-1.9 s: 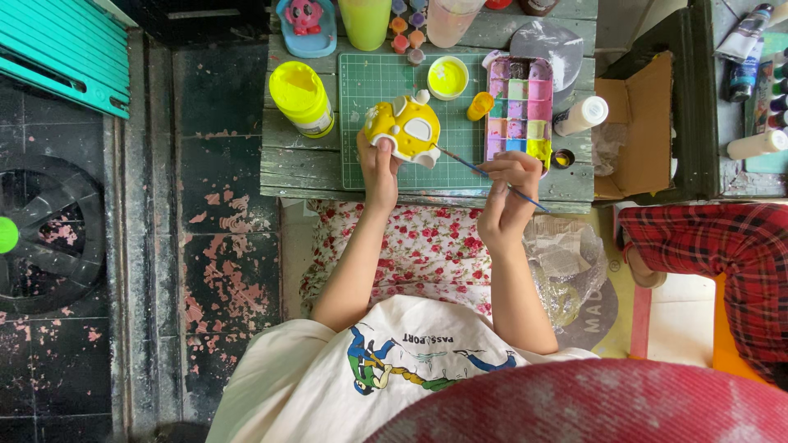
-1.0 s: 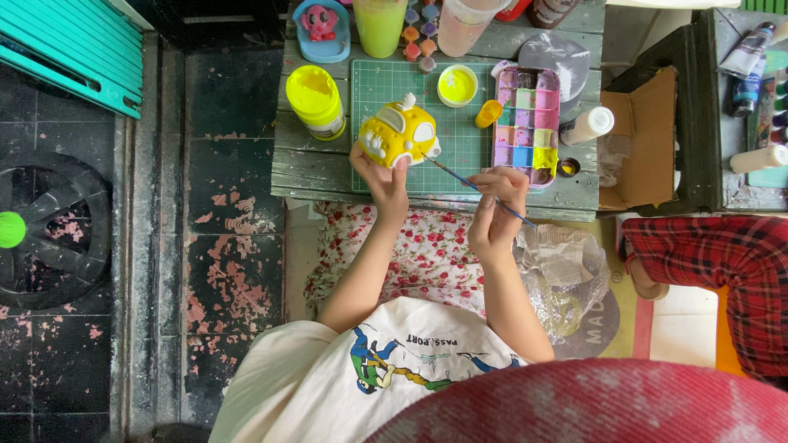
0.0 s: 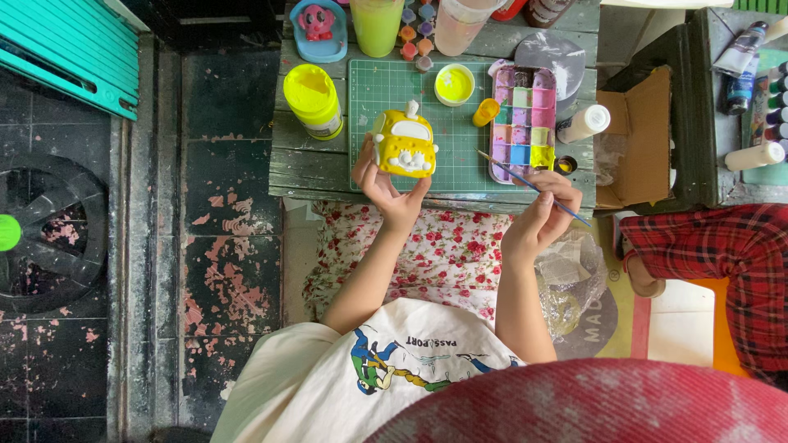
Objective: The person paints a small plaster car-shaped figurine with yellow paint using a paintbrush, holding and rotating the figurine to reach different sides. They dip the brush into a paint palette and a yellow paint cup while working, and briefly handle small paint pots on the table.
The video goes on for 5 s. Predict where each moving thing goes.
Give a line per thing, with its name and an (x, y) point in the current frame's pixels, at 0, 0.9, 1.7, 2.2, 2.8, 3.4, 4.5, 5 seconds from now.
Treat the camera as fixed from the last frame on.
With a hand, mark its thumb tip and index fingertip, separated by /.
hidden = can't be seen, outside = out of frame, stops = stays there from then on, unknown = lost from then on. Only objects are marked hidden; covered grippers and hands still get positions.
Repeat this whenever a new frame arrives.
thin blue paintbrush: (533, 187) (550, 187) (567, 178) (572, 164) (514, 117) (538, 114) (550, 121) (503, 182)
left hand: (431, 171)/(372, 156) (356, 160)/(379, 131) (385, 121)/(435, 121) (381, 128)/(431, 125) (378, 128)/(421, 118) stops
right hand: (546, 193)/(543, 190) (564, 195)/(563, 192) (583, 185)/(581, 185) (578, 165)/(578, 160) (507, 121)/(510, 115) (543, 111)/(543, 109) (558, 115)/(559, 113) (511, 180)/(514, 180)

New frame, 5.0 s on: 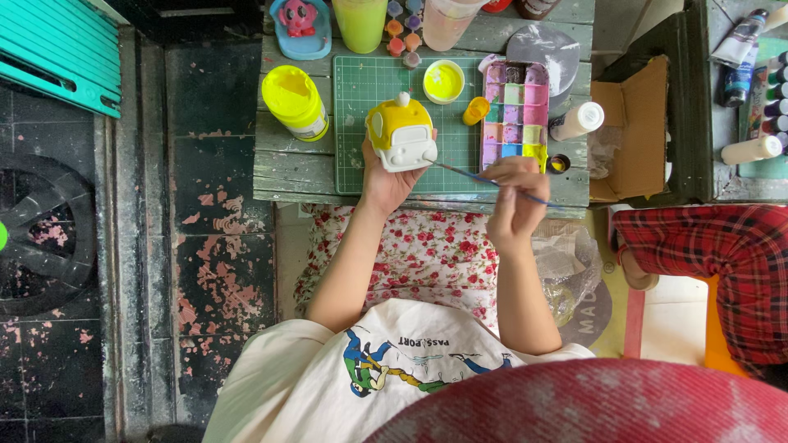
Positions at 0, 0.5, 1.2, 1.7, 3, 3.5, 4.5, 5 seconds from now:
thin blue paintbrush: (495, 182) (471, 191) (544, 135) (498, 113) (468, 169) (470, 172) (463, 178) (460, 175)
right hand: (503, 181)/(507, 180) (472, 184)/(474, 184) (546, 137)/(543, 131) (492, 114)/(494, 106) (471, 163)/(467, 159) (476, 167)/(471, 165) (472, 172)/(469, 170) (470, 171)/(468, 169)

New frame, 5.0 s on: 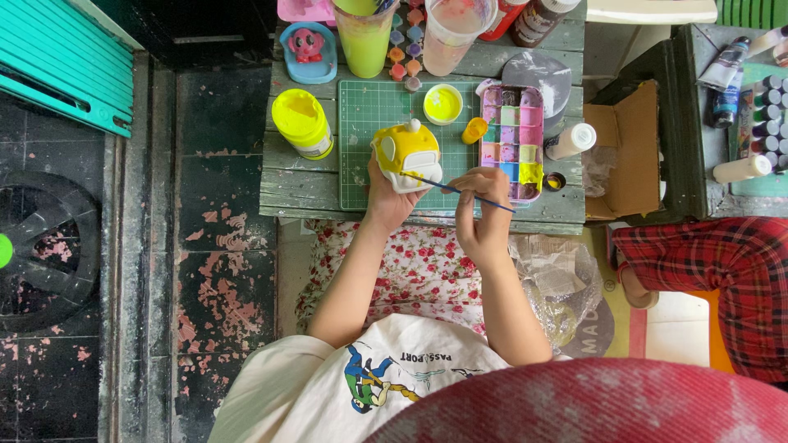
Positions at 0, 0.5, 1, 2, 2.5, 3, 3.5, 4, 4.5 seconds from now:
thin blue paintbrush: (459, 192) (469, 191) (471, 199) (467, 198) (462, 201) (468, 199) (547, 178) (502, 131) (544, 159)
right hand: (469, 188)/(467, 186) (479, 188)/(477, 185) (482, 196)/(478, 193) (475, 195)/(478, 190) (469, 196)/(470, 193) (477, 197)/(476, 192) (553, 173)/(553, 167) (501, 127)/(501, 121) (559, 152)/(557, 147)

